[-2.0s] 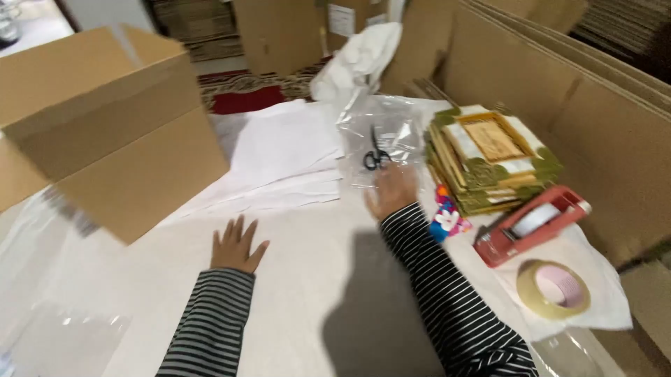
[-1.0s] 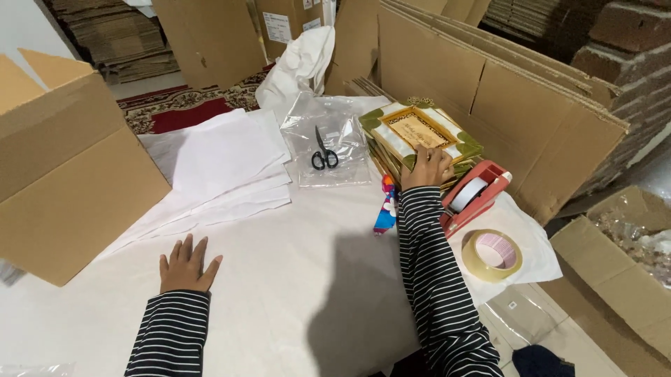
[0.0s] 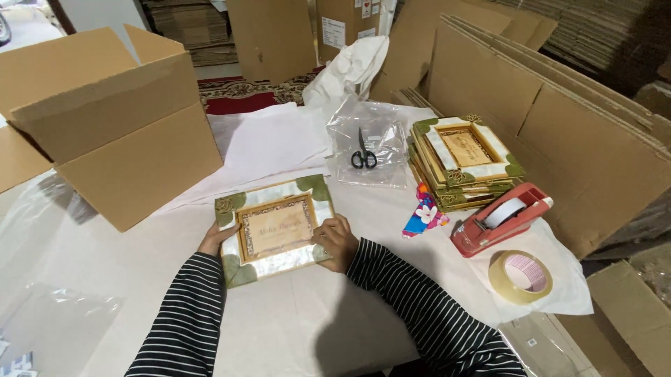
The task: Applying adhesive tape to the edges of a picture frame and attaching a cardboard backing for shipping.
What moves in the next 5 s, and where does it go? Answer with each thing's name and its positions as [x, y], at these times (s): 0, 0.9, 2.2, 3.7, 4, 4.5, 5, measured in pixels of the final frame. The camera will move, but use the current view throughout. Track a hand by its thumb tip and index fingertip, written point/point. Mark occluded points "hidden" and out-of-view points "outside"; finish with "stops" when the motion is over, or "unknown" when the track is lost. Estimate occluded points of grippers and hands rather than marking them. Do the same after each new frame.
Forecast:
green and white picture frame: [277, 228] [277, 228] [269, 238] [279, 242] stops
colorful floral cloth: [425, 214] [417, 201] [404, 197] [309, 200] [307, 203] [305, 201] [300, 205]
left hand: [241, 226]/[234, 208] [249, 240]/[233, 214] [239, 254]/[221, 228] [248, 254]/[222, 219] stops
right hand: [310, 253]/[312, 243] [412, 203]/[421, 200] [420, 191]/[415, 183] [316, 213]/[313, 197] [317, 224]/[312, 199] [310, 217]/[309, 199] [307, 223]/[306, 205]

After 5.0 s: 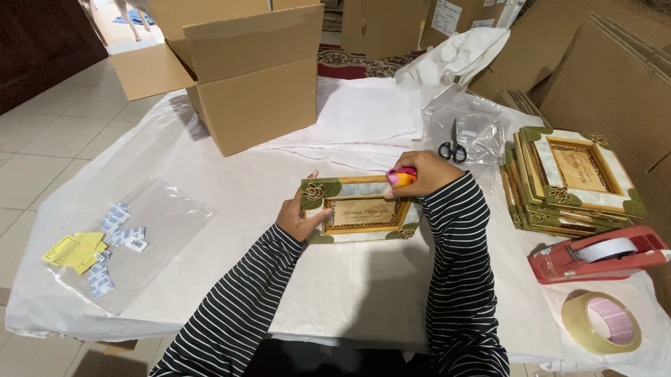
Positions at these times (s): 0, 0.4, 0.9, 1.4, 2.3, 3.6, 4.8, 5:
colorful floral cloth: [402, 177] [404, 179] [405, 181] [388, 183] [378, 183] [383, 181] [374, 191] [354, 189]
right hand: [396, 198]/[398, 181] [399, 199]/[400, 178] [404, 198]/[400, 180] [386, 199]/[376, 178] [371, 194]/[370, 175] [380, 194]/[375, 179] [366, 196]/[360, 194] [347, 192]/[343, 189]

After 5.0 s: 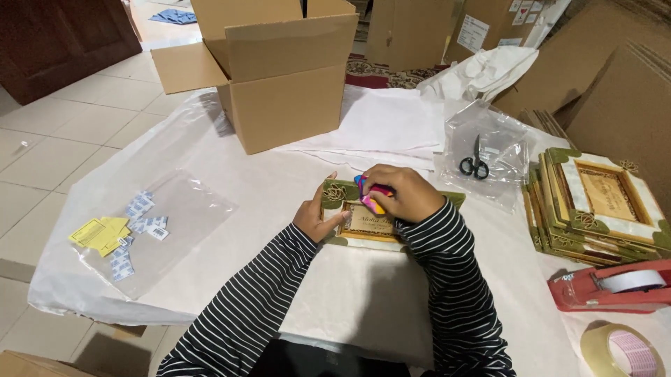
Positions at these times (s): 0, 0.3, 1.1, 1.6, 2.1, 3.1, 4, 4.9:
colorful floral cloth: [374, 195] [423, 187] [400, 188] [479, 172] [441, 183] [428, 181] stops
right hand: [367, 197]/[363, 194] [417, 192]/[415, 186] [393, 193]/[392, 189] [474, 176]/[472, 168] [435, 190]/[433, 180] [419, 205]/[421, 177] [422, 202]/[427, 177] [415, 189]/[426, 179]

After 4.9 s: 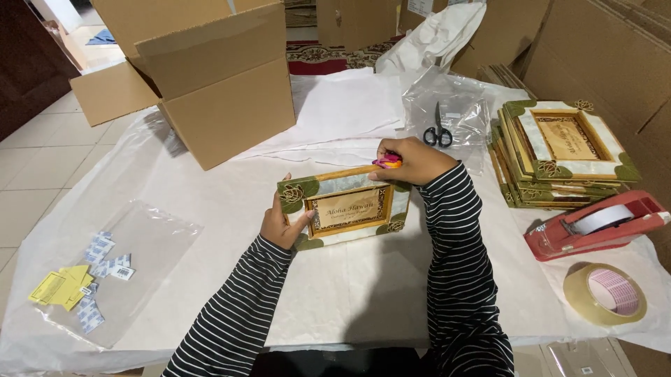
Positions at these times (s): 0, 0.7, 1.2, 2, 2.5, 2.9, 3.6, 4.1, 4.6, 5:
green and white picture frame: [346, 207] [346, 209] [346, 208] [354, 195] [357, 198] [352, 201] stops
bunch of yellow labels: [61, 287] [61, 287] [61, 287] [61, 287] [63, 289] [73, 284] [50, 286] [54, 283] [129, 234] [155, 240]
left hand: [313, 214]/[289, 175] [311, 214]/[290, 176] [321, 210]/[289, 179] [64, 324]/[18, 321] [108, 287]/[90, 273] [85, 286]/[63, 283] [53, 288]/[69, 291] [60, 289]/[55, 277] [138, 257]/[129, 225] [162, 244]/[152, 226]
right hand: [376, 178]/[385, 165] [381, 194]/[378, 167] [375, 188]/[374, 164] [383, 177]/[379, 155] [387, 181]/[386, 159] [380, 184]/[381, 165] stops

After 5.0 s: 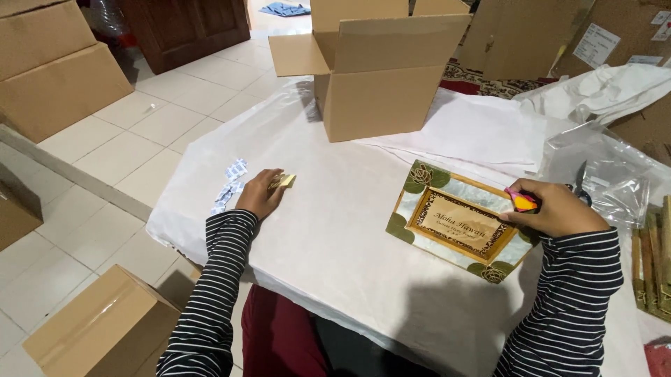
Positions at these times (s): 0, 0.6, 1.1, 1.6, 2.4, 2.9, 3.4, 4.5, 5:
small blue and white sachets: [232, 183] [232, 183] [232, 183] [240, 179] [241, 174] [248, 183] [246, 185] [269, 180] [272, 180]
left hand: [283, 188]/[281, 170] [274, 183]/[276, 165] [285, 197]/[281, 173] [254, 193]/[242, 172] [280, 178]/[278, 169] [249, 200]/[240, 188] [248, 200]/[246, 194] [244, 178]/[247, 164] [251, 176]/[258, 165]

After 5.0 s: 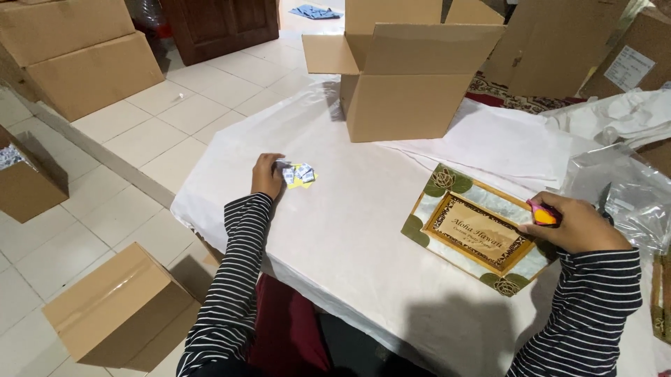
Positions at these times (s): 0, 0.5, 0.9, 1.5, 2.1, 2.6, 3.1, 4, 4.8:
green and white picture frame: [478, 230] [477, 228] [485, 214] [478, 214] [483, 218] [480, 216] [469, 218] [474, 218] [473, 214]
colorful floral cloth: [543, 214] [542, 212] [548, 207] [479, 183] [510, 198] [538, 211] [509, 198] [528, 209] [487, 181]
left hand: [276, 166]/[283, 157] [300, 174]/[280, 148] [449, 200]/[444, 151] [442, 188]/[445, 176] [441, 192]/[446, 178] [438, 190]/[442, 172] [432, 194]/[436, 178] [435, 192]/[440, 177] [438, 190]/[440, 170]
right hand: [524, 230]/[528, 211] [522, 229]/[525, 210] [528, 220]/[532, 199] [465, 194]/[480, 183] [486, 214]/[480, 194] [530, 217]/[523, 211] [501, 208]/[490, 189] [517, 221]/[508, 206] [467, 224]/[469, 192]

